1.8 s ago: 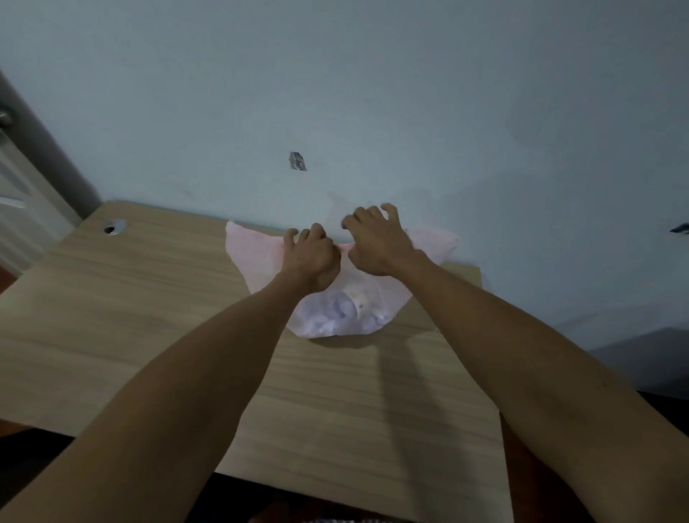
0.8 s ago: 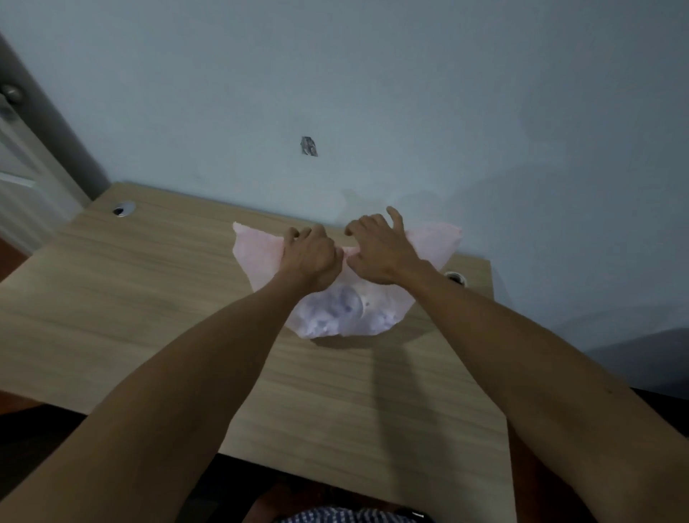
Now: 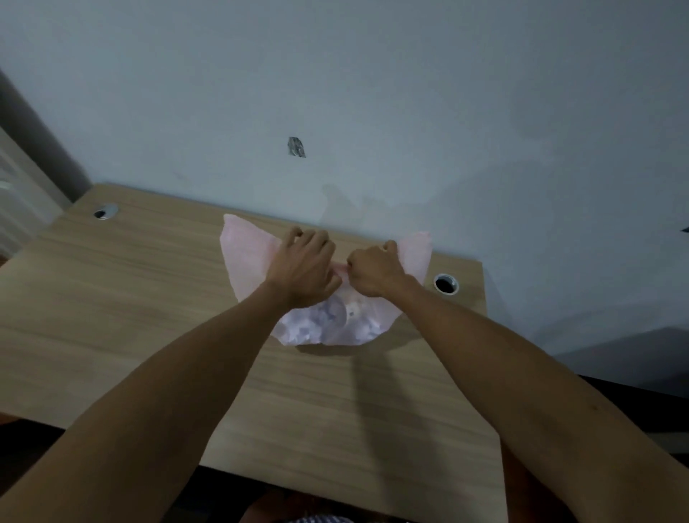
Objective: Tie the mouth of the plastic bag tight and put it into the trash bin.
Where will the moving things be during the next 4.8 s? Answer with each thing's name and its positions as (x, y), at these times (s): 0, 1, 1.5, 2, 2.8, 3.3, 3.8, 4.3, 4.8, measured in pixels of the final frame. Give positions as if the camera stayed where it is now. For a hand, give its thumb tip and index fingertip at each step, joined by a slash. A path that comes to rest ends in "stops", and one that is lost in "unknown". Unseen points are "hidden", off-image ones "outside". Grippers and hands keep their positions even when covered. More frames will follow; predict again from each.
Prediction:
pink plastic bag of trash: (336, 304) (320, 305) (320, 304) (323, 302) (337, 293) (348, 315) (349, 317) (345, 330) (346, 311)
left hand: (333, 269)/(317, 263) (335, 286)/(321, 285) (300, 293)/(257, 252) (330, 254)/(320, 262) (322, 230)/(320, 242) (323, 209)/(338, 221) (354, 232)/(357, 239) (331, 237)/(335, 250) (350, 245)/(347, 259)
right hand: (351, 267)/(359, 277) (337, 274)/(346, 253) (311, 287)/(337, 256) (320, 295)/(337, 265) (368, 236)/(373, 244) (391, 218)/(370, 224) (365, 235)/(379, 226) (341, 263)/(342, 246) (367, 248)/(369, 247)

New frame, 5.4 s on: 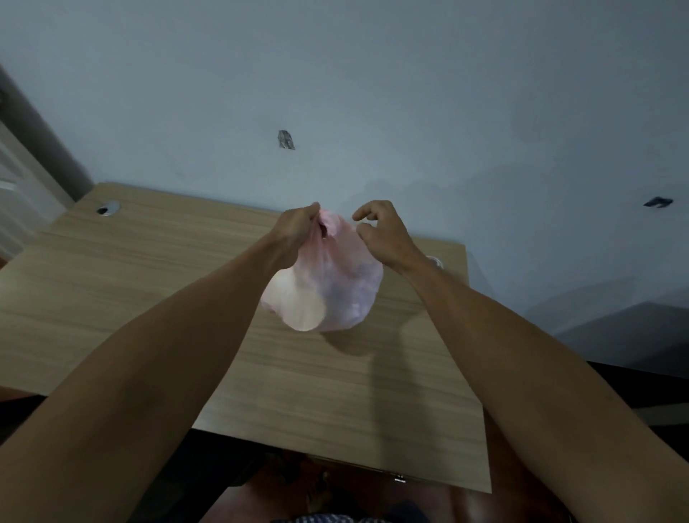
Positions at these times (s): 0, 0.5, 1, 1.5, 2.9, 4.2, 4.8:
pink plastic bag of trash: (325, 278) (319, 281) (308, 274) (314, 281) (335, 287) (333, 286) (312, 284)
left hand: (319, 208)/(330, 226) (311, 221)/(305, 243) (270, 237)/(257, 257) (298, 215)/(299, 239) (335, 225)/(332, 227) (321, 236)/(328, 250) (284, 244)/(269, 254)
right hand: (362, 227)/(355, 223) (343, 241)/(352, 232) (365, 255)/(374, 266) (344, 223)/(335, 232) (337, 231)/(330, 230) (344, 219)/(344, 242) (360, 259)/(362, 256)

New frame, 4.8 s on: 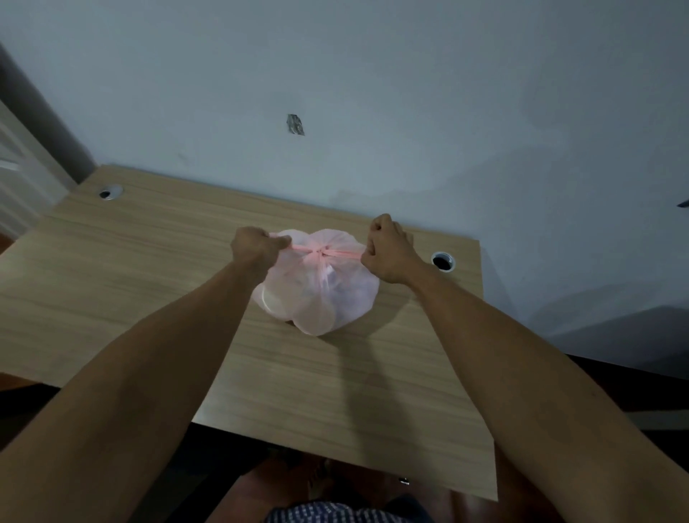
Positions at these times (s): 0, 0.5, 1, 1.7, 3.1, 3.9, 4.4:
pink plastic bag of trash: (320, 280) (313, 279) (309, 279) (163, 302) outside outside outside
left hand: (291, 238)/(275, 248) (286, 249)/(238, 247) (274, 251)/(263, 249) (79, 289)/(70, 282) unknown
right hand: (370, 256)/(373, 252) (339, 246)/(374, 235) (342, 260)/(365, 247) (211, 278)/(243, 251) outside outside outside

